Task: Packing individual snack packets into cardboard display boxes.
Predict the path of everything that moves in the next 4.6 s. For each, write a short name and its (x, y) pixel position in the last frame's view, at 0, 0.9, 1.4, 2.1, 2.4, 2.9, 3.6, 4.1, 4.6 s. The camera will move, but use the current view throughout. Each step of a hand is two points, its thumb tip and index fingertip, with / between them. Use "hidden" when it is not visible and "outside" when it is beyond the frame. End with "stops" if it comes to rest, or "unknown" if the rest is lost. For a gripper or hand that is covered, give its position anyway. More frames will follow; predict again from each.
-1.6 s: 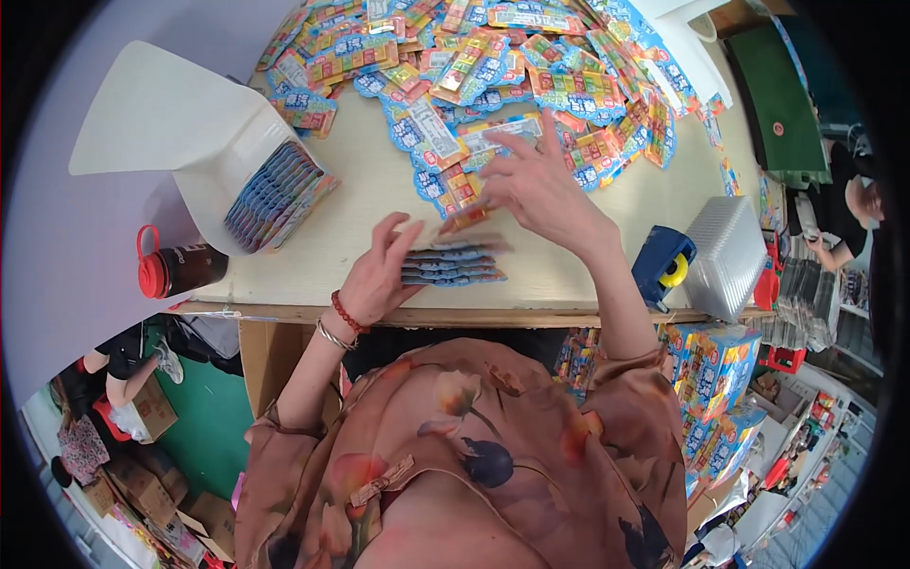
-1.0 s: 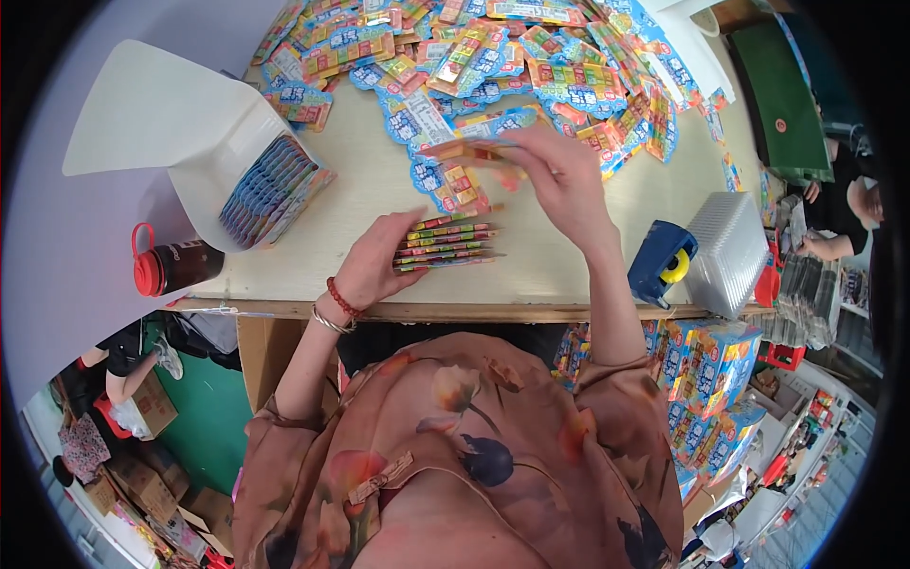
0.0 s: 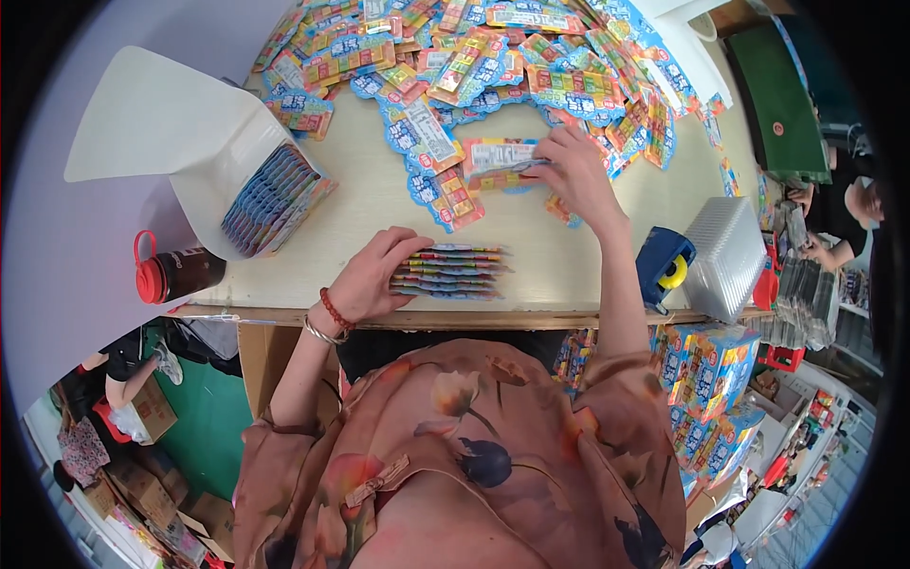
colorful snack packet: (569, 192) (485, 209) (474, 231) hidden hidden hidden hidden hidden hidden
colorful snack packet: (623, 142) (623, 142) (579, 195) (457, 220) hidden hidden hidden hidden hidden
left hand: (412, 293)/(431, 242) (431, 299)/(424, 212) (424, 295)/(434, 216) (439, 298)/(398, 189) (442, 304)/(399, 194) (424, 306)/(381, 206) (412, 299)/(398, 214) (420, 306)/(401, 210) (422, 301)/(406, 212)
right hand: (539, 174)/(535, 154) (519, 212)/(517, 205) (581, 199)/(613, 200) (474, 222)/(465, 219) (545, 268)/(527, 221) (515, 269)/(510, 217) (499, 260)/(496, 221) (502, 249)/(502, 221) (504, 248)/(504, 220)

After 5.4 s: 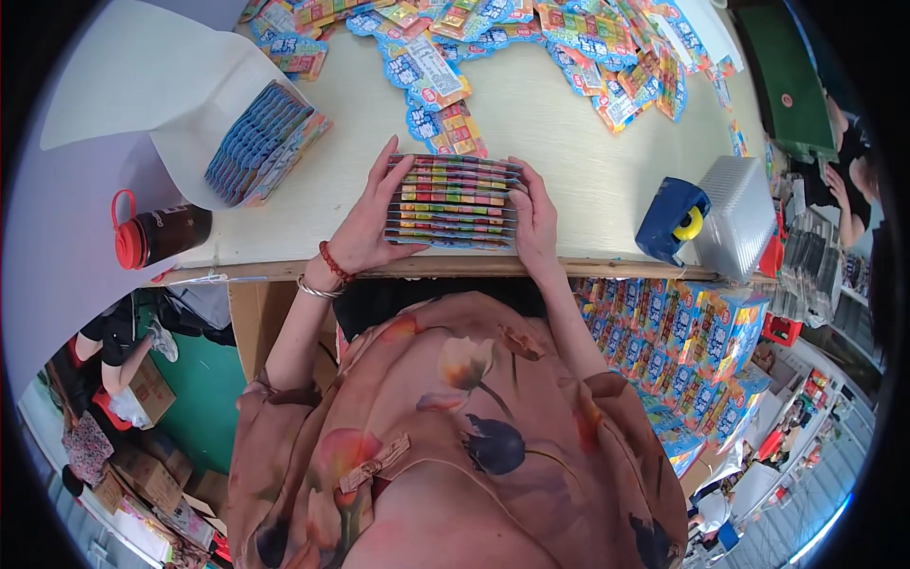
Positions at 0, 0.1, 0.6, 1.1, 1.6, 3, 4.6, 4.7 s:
stack of snack packets: (452, 202) (453, 202) (450, 202) (451, 210) (183, 140) (226, 93) (329, 95) (329, 95)
printed cardboard display box: (227, 129) (227, 129) (227, 129) (227, 129) (227, 129) (245, 111) (340, 140) (340, 140)
left hand: (425, 246)/(414, 156) (425, 246)/(414, 155) (424, 244)/(399, 146) (422, 248)/(413, 158) (208, 182)/(130, 150) (234, 121)/(189, 96) (292, 176)/(301, 172) (292, 175)/(301, 171)
right hand: (515, 188)/(512, 159) (516, 188)/(512, 160) (513, 199)/(525, 148) (490, 247)/(503, 177) (268, 110)/(199, 54) (256, 94)/(255, 93) (368, 142)/(355, 134) (367, 142)/(355, 134)

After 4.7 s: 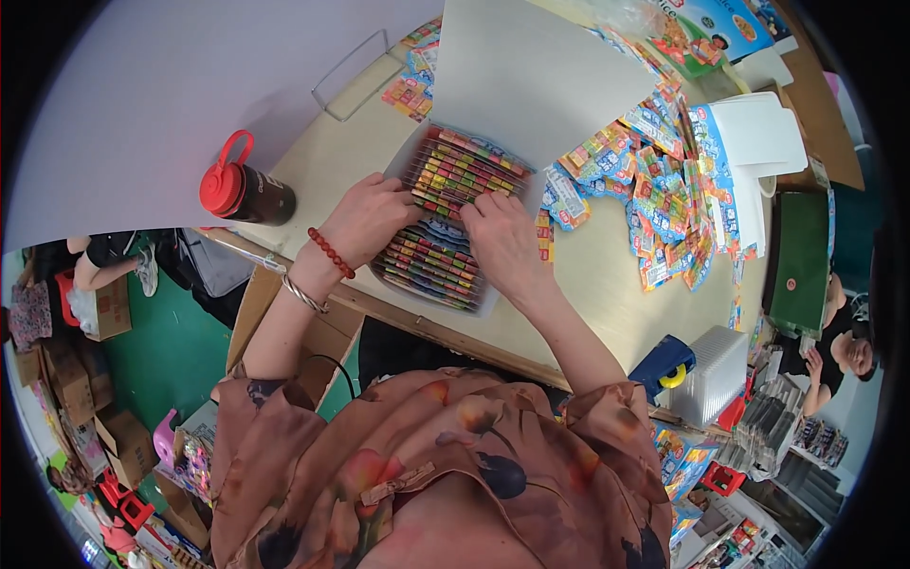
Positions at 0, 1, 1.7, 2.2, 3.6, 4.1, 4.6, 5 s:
printed cardboard display box: (452, 213) (451, 221) (446, 219) (445, 219) (434, 203) (433, 205) (460, 203) (463, 198)
left hand: (400, 220)/(407, 220) (453, 198)/(461, 157) (379, 231)/(341, 184) (369, 231)/(360, 180) (462, 302)/(471, 259) (454, 303)/(458, 260) (484, 314)/(503, 272) (497, 305)/(516, 267)
right hand: (474, 228)/(468, 216) (478, 184)/(483, 183) (470, 153)/(470, 155) (422, 144)/(423, 138) (502, 246)/(504, 238) (471, 238)/(525, 177) (506, 182)/(532, 153) (518, 136)/(517, 125)

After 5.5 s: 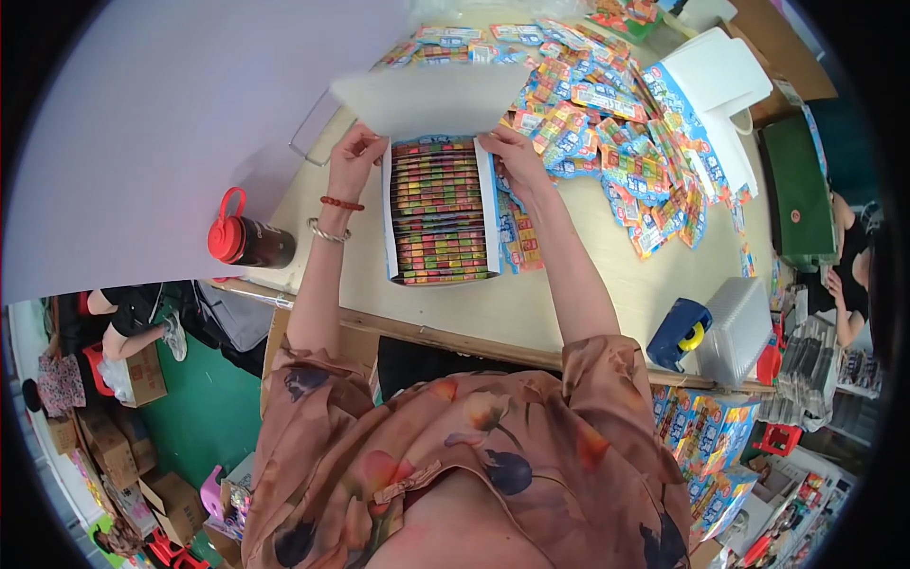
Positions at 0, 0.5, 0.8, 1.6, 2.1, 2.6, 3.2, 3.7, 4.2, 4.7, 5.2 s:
printed cardboard display box: (441, 208) (441, 237) (441, 235) (443, 243) (444, 245) (446, 242) (445, 245) (443, 241) (454, 234) stops
piece of clear tape: hidden hidden hidden hidden hidden hidden hidden hidden hidden (685, 371) (656, 371)
left hand: (383, 142)/(382, 132) (376, 178)/(394, 161) (381, 174)/(399, 162) (387, 189)/(400, 172) (406, 325)/(400, 260) (397, 317)/(397, 290) (427, 324)/(452, 301) (436, 319)/(452, 307) (454, 314)/(467, 303) stops
right hand: (482, 137)/(474, 127) (490, 192)/(479, 164) (495, 183)/(478, 166) (512, 196)/(490, 184) (488, 321)/(494, 260) (496, 313)/(488, 289) (486, 325)/(484, 302) (482, 319)/(479, 315) (660, 342)/(664, 339) (693, 366)/(686, 366) (661, 370)/(656, 373)

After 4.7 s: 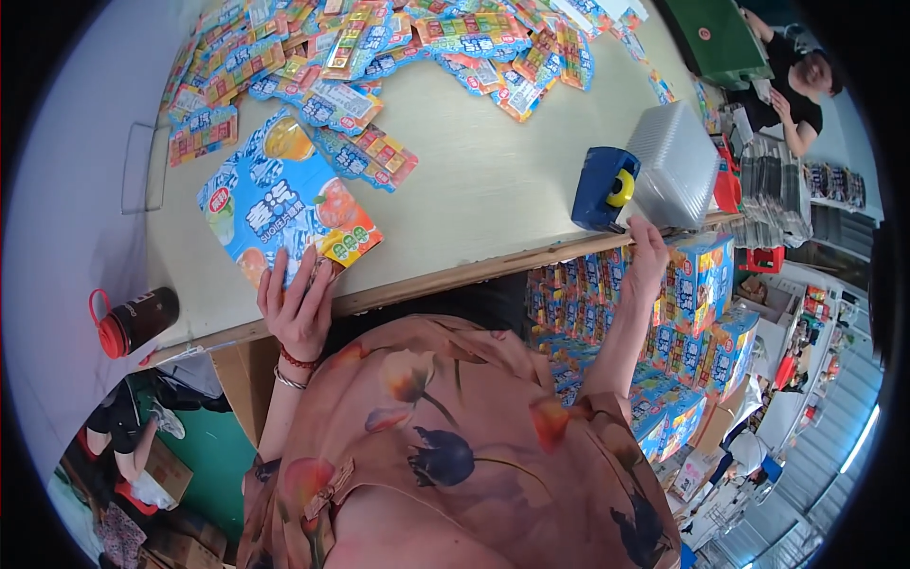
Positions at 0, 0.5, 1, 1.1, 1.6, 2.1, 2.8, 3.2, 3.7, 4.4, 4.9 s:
printed cardboard display box: (289, 202) (283, 203) (299, 195) (297, 196) (298, 199) (292, 201) (254, 205) (363, 184) (708, 452) (691, 423) (690, 420)
piece of clear tape: (627, 223) (594, 234) (514, 228) (423, 262) (355, 270) hidden hidden hidden hidden hidden hidden
left hand: (326, 279)/(325, 261) (324, 279)/(325, 261) (338, 274)/(337, 255) (338, 273)/(333, 253) (339, 279)/(340, 252) (343, 271)/(335, 253) (231, 272)/(232, 248) (311, 287)/(292, 223) (463, 292)/(497, 279) (464, 275)/(492, 264) (450, 271)/(475, 257)
right hand: (635, 216)/(626, 217) (600, 231)/(595, 235) (512, 234)/(506, 237) (424, 256)/(423, 267) (358, 272)/(355, 279) (374, 258)/(364, 271) (302, 182)/(319, 179) (488, 240)/(479, 168) (683, 501)/(691, 481) (695, 451)/(691, 439) (695, 449)/(686, 448)

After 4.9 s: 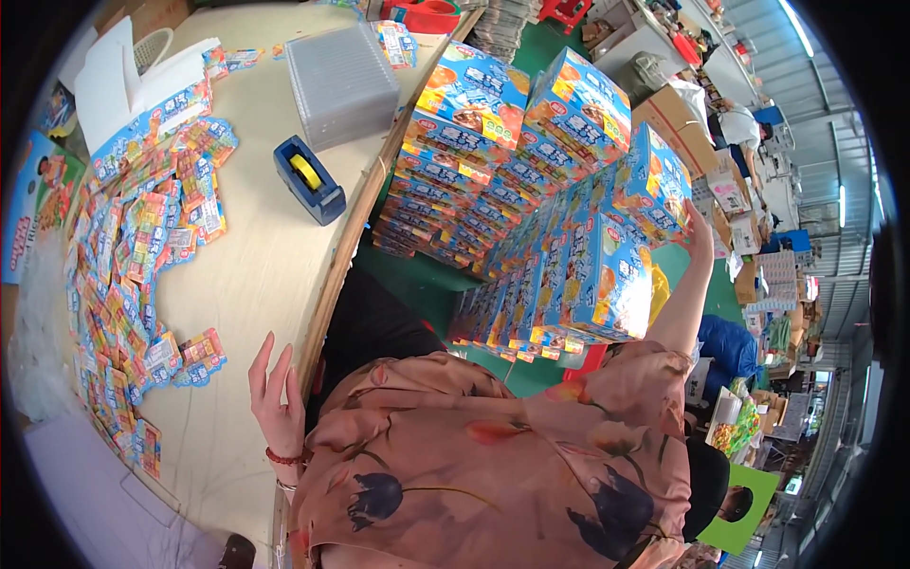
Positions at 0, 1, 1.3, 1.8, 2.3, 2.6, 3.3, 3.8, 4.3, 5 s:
printed cardboard display box: (139, 88) (139, 88) (139, 88) (139, 88) (139, 88) (124, 107) (62, 134) (166, 451) (184, 428) (205, 444)
left hand: (288, 372)/(286, 347) (283, 379)/(279, 356) (285, 381)/(281, 359) (279, 406)/(263, 384) (261, 460)/(233, 454) (268, 439)/(235, 445) (250, 444)/(215, 459) (161, 431)/(164, 429) (225, 485)/(198, 477) (240, 434)/(231, 447)
right hand: (687, 197)/(682, 203) (696, 116)/(701, 104) (684, 96)/(685, 82) (235, 335)/(228, 332) (149, 260)/(140, 252) (181, 116)/(175, 90) (114, 131)/(123, 116) (186, 425)/(183, 410) (179, 359)/(170, 345) (205, 397)/(202, 418)

